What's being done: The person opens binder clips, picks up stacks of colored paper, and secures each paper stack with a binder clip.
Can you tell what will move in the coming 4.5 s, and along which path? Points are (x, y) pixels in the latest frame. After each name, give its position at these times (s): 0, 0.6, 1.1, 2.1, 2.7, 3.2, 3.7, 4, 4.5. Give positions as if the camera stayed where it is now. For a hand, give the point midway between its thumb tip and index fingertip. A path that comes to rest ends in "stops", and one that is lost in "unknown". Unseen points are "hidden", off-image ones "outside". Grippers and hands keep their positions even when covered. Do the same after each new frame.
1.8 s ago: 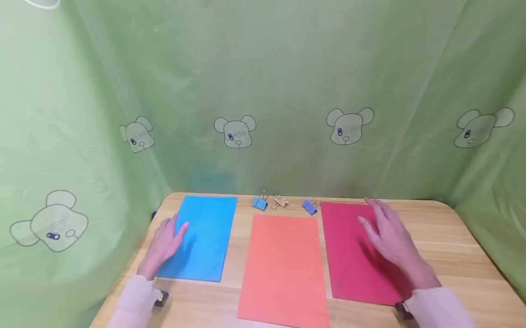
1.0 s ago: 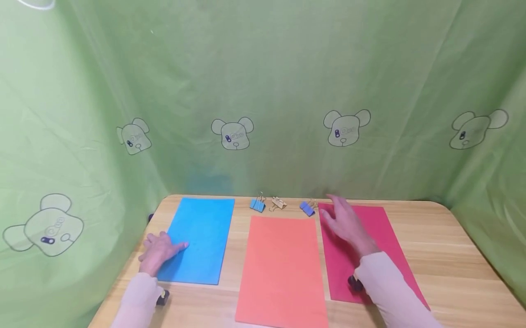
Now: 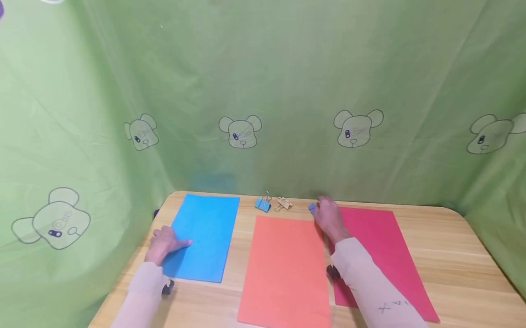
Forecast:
blue paper stack: (202, 236) (193, 238) (189, 236) (203, 215) (227, 192) (256, 198) (263, 204) (267, 208) (275, 214)
purple binder clip: (312, 209) (310, 209) (309, 212) hidden hidden (336, 207) (330, 214) (327, 217) (324, 219)
left hand: (192, 237) (187, 234) (183, 235) (198, 219) (223, 206) (249, 209) (255, 214) (258, 216) (265, 222)

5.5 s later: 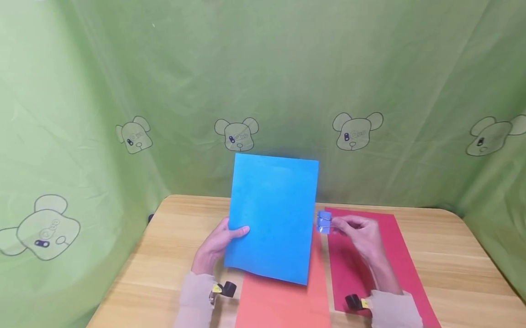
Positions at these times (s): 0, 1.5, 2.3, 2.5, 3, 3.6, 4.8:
blue paper stack: (273, 218) (278, 219) (280, 222) (280, 221) (278, 221) (275, 219) (194, 209)
purple binder clip: (324, 222) (315, 223) (318, 225) (316, 226) (314, 228) (313, 226) (228, 195)
left hand: (263, 226) (268, 225) (271, 227) (269, 225) (265, 223) (263, 222) (187, 215)
right hand: (344, 219) (336, 218) (337, 221) (335, 221) (333, 226) (333, 223) (305, 209)

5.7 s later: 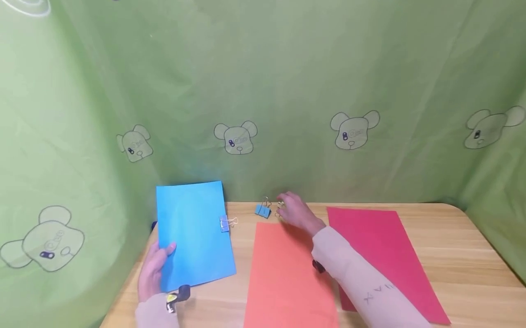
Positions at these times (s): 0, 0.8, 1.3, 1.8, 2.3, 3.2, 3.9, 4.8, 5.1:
blue paper stack: (194, 234) (195, 238) (197, 246) stops
purple binder clip: (225, 223) (225, 230) (227, 239) stops
yellow binder clip: (280, 206) (279, 208) (282, 207) (294, 206) (307, 209) (328, 228) (347, 237) (341, 239) (335, 240)
left hand: (186, 239) (185, 239) (189, 243) (184, 244) (184, 245) (226, 220) (257, 231) (278, 236) (281, 233)
right hand: (290, 204) (291, 206) (295, 200) (312, 195) (328, 199) (350, 214) (361, 221) (359, 225) (357, 233)

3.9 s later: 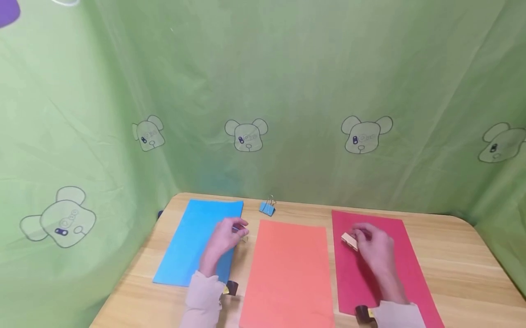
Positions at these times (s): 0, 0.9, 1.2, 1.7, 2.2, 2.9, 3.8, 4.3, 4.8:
yellow binder clip: (350, 241) (343, 242) (338, 242) (335, 246) (335, 245) stops
left hand: (261, 228) (281, 234) (284, 232) (283, 233) (282, 225) (281, 231) (281, 227) (280, 234) (284, 234)
right hand: (366, 227) (363, 230) (361, 238) (343, 237) (348, 235) (351, 230) stops

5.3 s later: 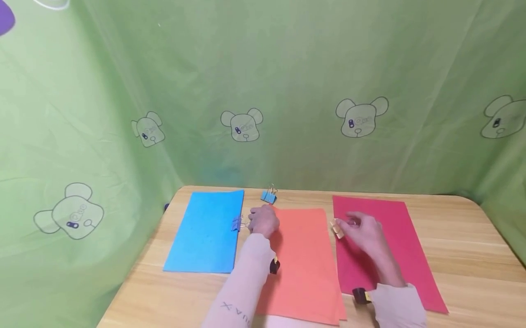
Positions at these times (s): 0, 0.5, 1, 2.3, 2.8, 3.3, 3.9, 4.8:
orange paper stack: (295, 261) (296, 259) (297, 258) (300, 262) (301, 263) (303, 263) (301, 263) (298, 240)
yellow binder clip: (337, 229) (338, 229) (338, 229) (341, 229) (343, 228) (343, 228) (345, 225) (352, 225)
left hand: (282, 216) (280, 209) (284, 222) (289, 223) (291, 221) (290, 220) (291, 218) (290, 204)
right hand: (353, 216) (353, 216) (353, 217) (357, 216) (358, 215) (358, 215) (361, 213) (367, 213)

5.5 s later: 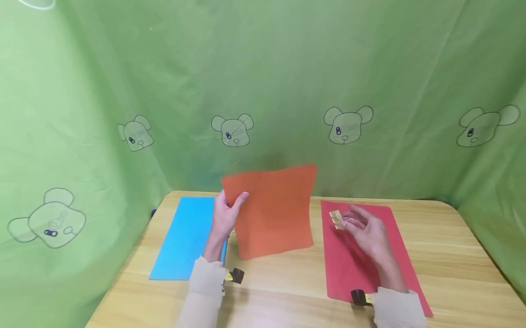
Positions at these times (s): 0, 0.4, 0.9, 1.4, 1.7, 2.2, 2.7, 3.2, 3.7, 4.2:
orange paper stack: (273, 211) (271, 206) (276, 201) (276, 200) (275, 199) (274, 199) (271, 203) (273, 208) (279, 210) (283, 215)
left hand: (259, 191) (256, 187) (264, 199) (267, 208) (265, 206) (265, 206) (263, 207) (264, 209) (268, 212) (271, 213)

